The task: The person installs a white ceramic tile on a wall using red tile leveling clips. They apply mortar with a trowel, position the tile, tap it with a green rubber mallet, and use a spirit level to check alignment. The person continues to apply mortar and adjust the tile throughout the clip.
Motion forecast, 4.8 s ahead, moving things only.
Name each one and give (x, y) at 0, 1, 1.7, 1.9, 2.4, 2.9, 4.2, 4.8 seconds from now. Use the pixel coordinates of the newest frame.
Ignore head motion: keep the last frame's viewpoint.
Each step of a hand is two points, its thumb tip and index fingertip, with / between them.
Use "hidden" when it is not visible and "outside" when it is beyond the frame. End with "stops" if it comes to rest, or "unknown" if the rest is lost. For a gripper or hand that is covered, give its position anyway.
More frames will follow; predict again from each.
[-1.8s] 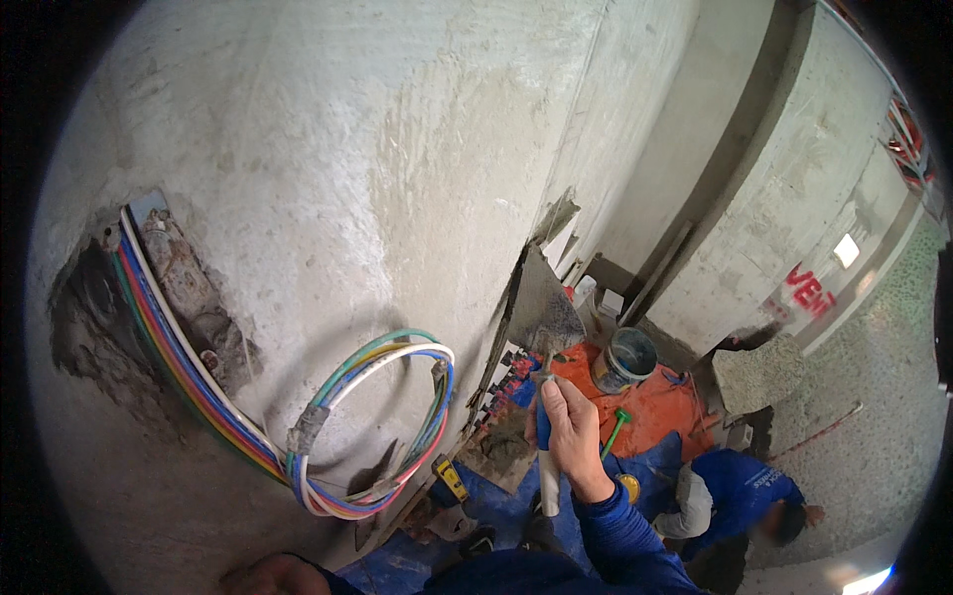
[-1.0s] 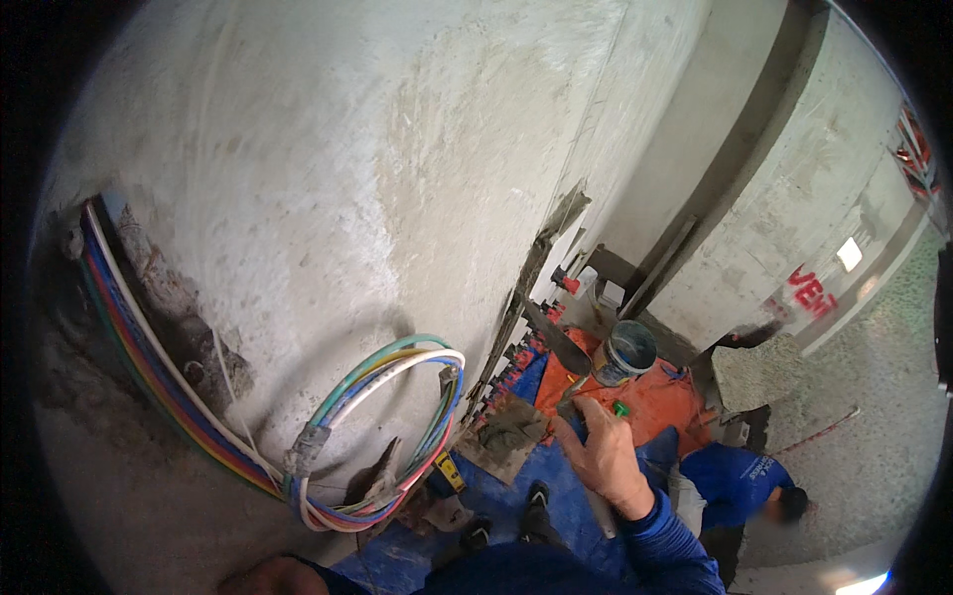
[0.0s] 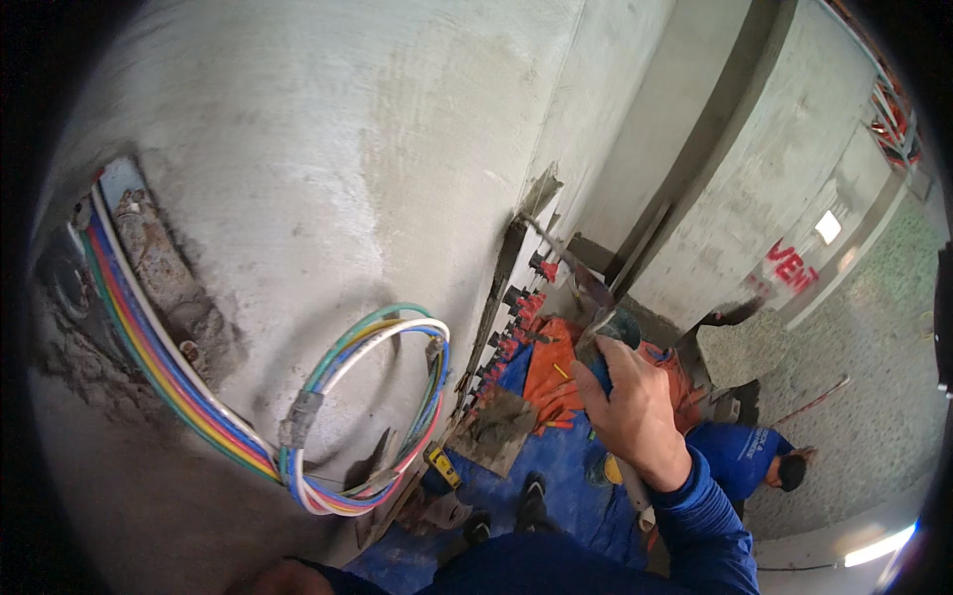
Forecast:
trowel with blue and white handle: (594, 329) (535, 468) (506, 466) (509, 467) (521, 471) (525, 464) (510, 377) (518, 398)
left hand: outside (319, 442)/(295, 449) (333, 420)/(319, 415) (330, 415)/(318, 408) (319, 404)/(310, 392) (256, 431)/(243, 415) (265, 576)/(253, 572) (260, 581)/(253, 576)
right hand: (581, 372)/(599, 348) (539, 489)/(544, 484) (512, 480)/(514, 471) (516, 482)/(518, 471) (525, 487)/(527, 476) (526, 479)/(533, 468) (512, 410)/(511, 392) (516, 422)/(518, 406)

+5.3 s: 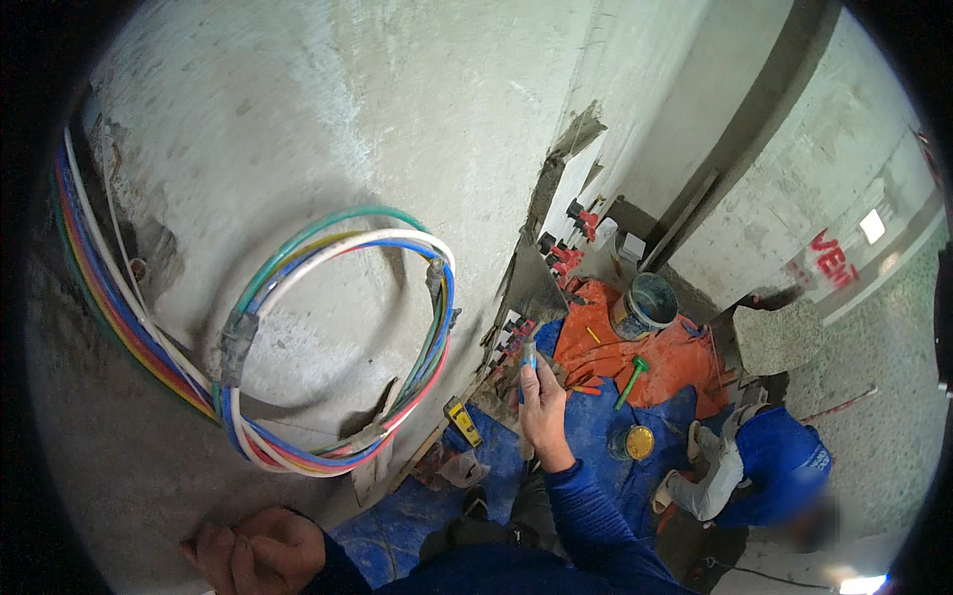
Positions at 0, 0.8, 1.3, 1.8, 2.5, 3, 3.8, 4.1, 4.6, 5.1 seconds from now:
trowel with blue and white handle: (530, 344) (567, 328) (535, 363) (527, 396) (519, 391) (522, 384) (548, 355) (563, 333) (584, 304) (566, 346)
left hand: (245, 538)/(239, 533) (244, 544)/(241, 542) (245, 537)/(242, 534) (239, 539)/(237, 537) (231, 533)/(229, 532) (230, 526)/(230, 524) (235, 520)/(235, 519) (238, 521)/(238, 520) (240, 525)/(241, 525) (238, 532)/(239, 534)
right hand: (527, 368)/(526, 351) (576, 360)/(558, 367) (543, 384)/(529, 395) (526, 415)/(527, 416) (514, 413)/(527, 394) (516, 407)/(531, 391) (537, 387)/(557, 361) (550, 374)/(573, 346) (571, 344)/(597, 308) (556, 381)/(574, 351)

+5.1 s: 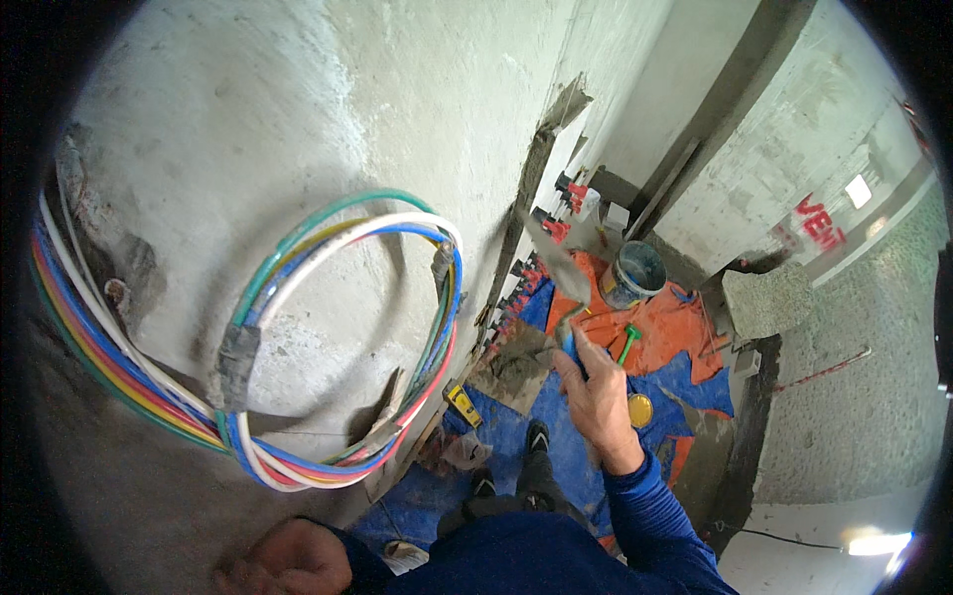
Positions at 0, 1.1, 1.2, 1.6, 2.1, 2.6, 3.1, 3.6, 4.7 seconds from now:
trowel with blue and white handle: (566, 320) (608, 371) (615, 360) (616, 350) (591, 373) (557, 370) (548, 357) (541, 378) (543, 345)
trowel with orange handle: (568, 359) (568, 359) (568, 359) (568, 359) (568, 359) (568, 359) (568, 367) (556, 364) (554, 380)
left hand: (256, 549)/(258, 551) outside (286, 592)/outside (525, 449)/(520, 450) (570, 408)/(566, 419) (534, 409)/(544, 418) (528, 393)/(538, 398) (536, 412)/(528, 423) (516, 371)/(518, 374)
right hand: (558, 356)/(573, 324) (605, 401)/(608, 390) (609, 393)/(610, 381) (614, 384)/(611, 370) (593, 405)/(583, 394) (571, 366)/(570, 360) (576, 377)/(574, 371) (562, 369)/(561, 364) (630, 282)/(632, 270)

